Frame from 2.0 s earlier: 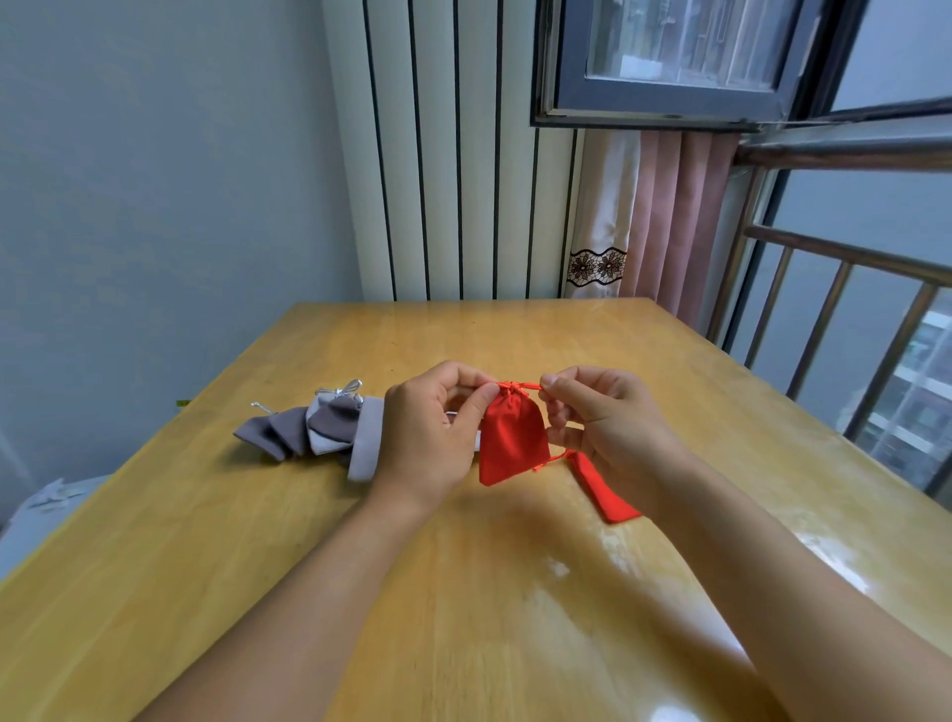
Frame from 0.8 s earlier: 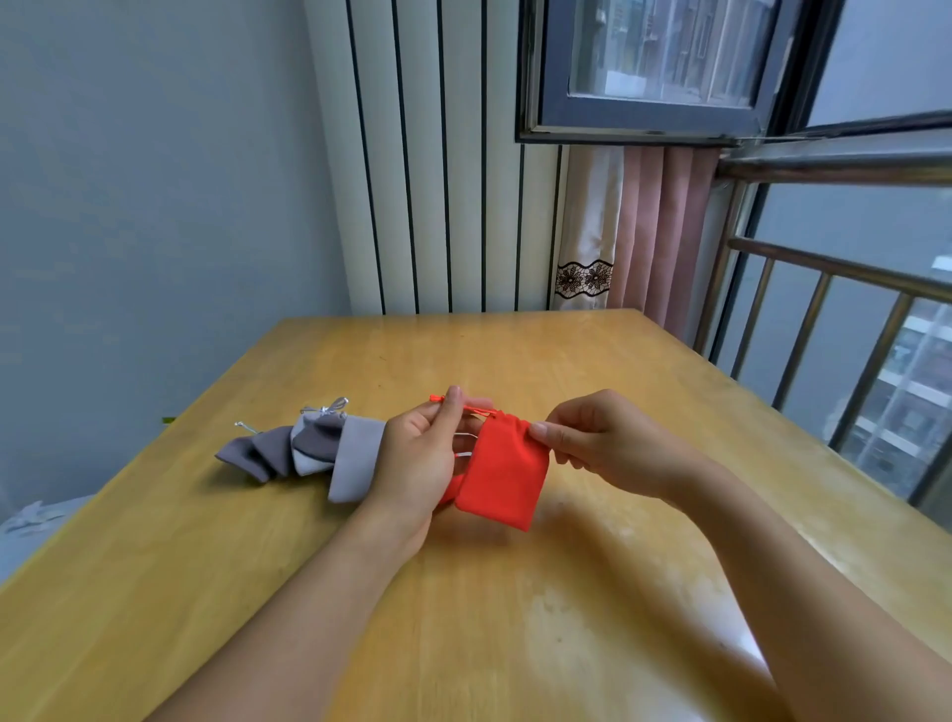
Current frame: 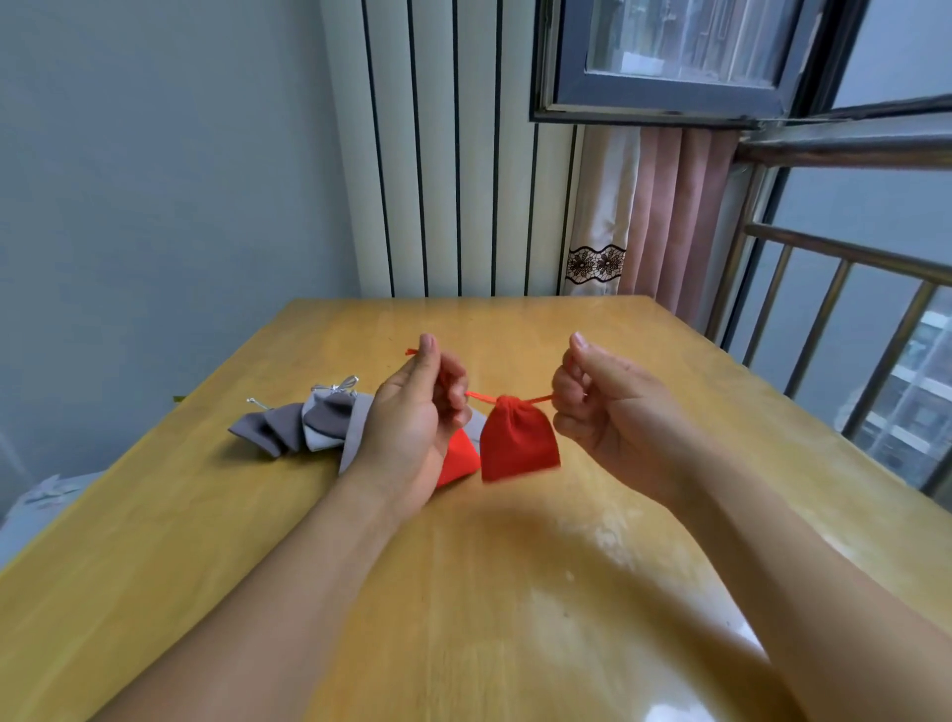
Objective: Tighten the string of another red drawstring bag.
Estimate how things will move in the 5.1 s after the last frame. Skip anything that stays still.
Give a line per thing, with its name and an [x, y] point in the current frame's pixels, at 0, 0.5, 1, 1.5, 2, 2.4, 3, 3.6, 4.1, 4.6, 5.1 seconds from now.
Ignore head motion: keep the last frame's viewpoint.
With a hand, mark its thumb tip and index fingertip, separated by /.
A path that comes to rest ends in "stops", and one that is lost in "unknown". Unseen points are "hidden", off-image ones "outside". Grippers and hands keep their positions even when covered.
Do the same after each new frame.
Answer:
red drawstring bag: [518, 441] [522, 449] [540, 480] [505, 442] [523, 464] [511, 460] [500, 486] [531, 430] [506, 460] [506, 471] [500, 458]
left hand: [431, 332]/[460, 372] [485, 346]/[507, 362] [530, 372]/[547, 416] [510, 369]/[512, 391] [519, 412]/[523, 391] [504, 400]/[506, 384] [506, 399]/[506, 388] [491, 379]/[494, 405] [486, 364]/[501, 401] [486, 394]/[484, 385] [504, 408]/[493, 441]
right hand: [564, 343]/[579, 376] [546, 368]/[530, 355] [529, 382]/[507, 384] [516, 415]/[510, 383] [500, 423]/[519, 430] [503, 413]/[518, 429] [506, 425]/[501, 427] [567, 353]/[581, 377] [547, 359]/[566, 394] [505, 431]/[542, 454] [516, 415]/[532, 445]

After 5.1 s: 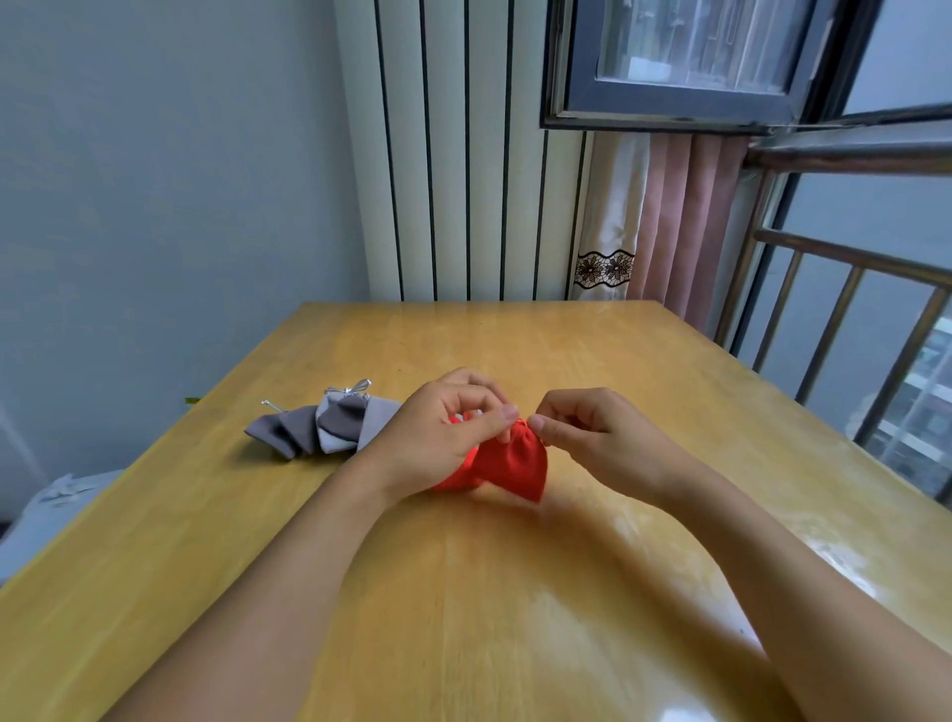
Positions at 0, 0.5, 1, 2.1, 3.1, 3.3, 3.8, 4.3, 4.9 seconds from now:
red drawstring bag: [513, 462] [497, 477] [496, 506] [497, 501] [522, 482] [531, 482] [529, 469] [519, 471] [530, 468]
left hand: [517, 412]/[506, 445] [521, 404]/[520, 416] [531, 442]/[540, 457] [540, 441]/[538, 409] [534, 415]/[537, 389] [532, 414]/[537, 396] [526, 400]/[525, 394] [530, 396]/[531, 387] [528, 399]/[534, 391]
right hand: [529, 420]/[544, 449] [531, 425]/[526, 430] [540, 445]/[538, 440] [529, 436]/[525, 436] [543, 409]/[543, 416] [541, 406]/[540, 413] [536, 416]/[528, 411] [535, 410]/[521, 418] [542, 392]/[525, 419]

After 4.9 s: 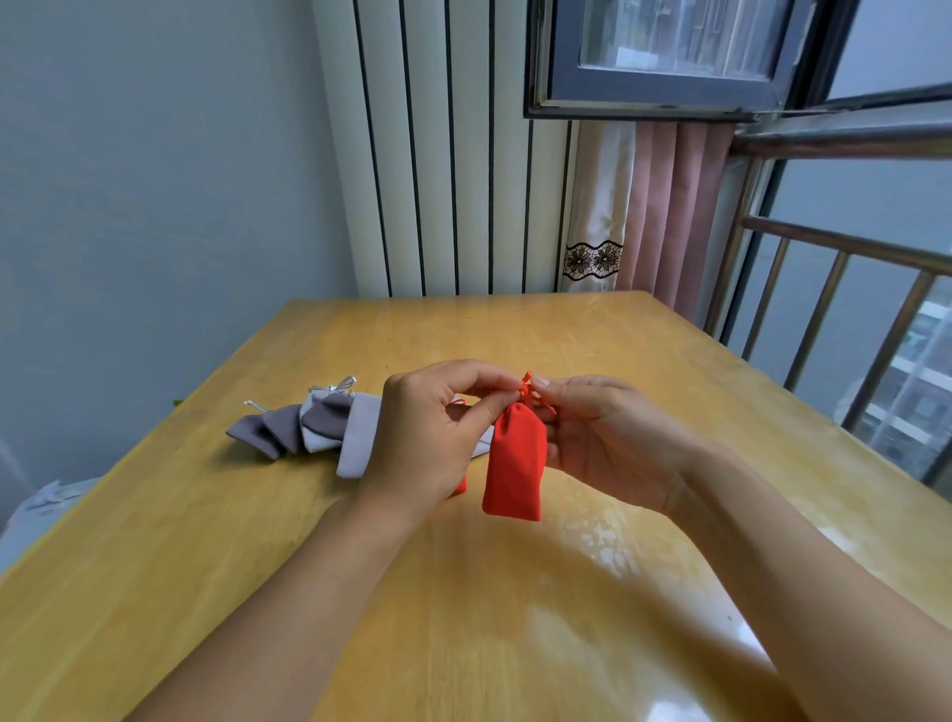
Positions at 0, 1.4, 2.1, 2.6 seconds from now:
red drawstring bag: [515, 462] [517, 463] [515, 452] [534, 469]
left hand: [512, 391]/[518, 383] [499, 410]/[497, 417] [500, 389]/[504, 392] [489, 371]/[495, 373]
right hand: [525, 385]/[508, 412] [531, 403]/[542, 418] [532, 389]/[544, 406] [513, 446]/[530, 456]

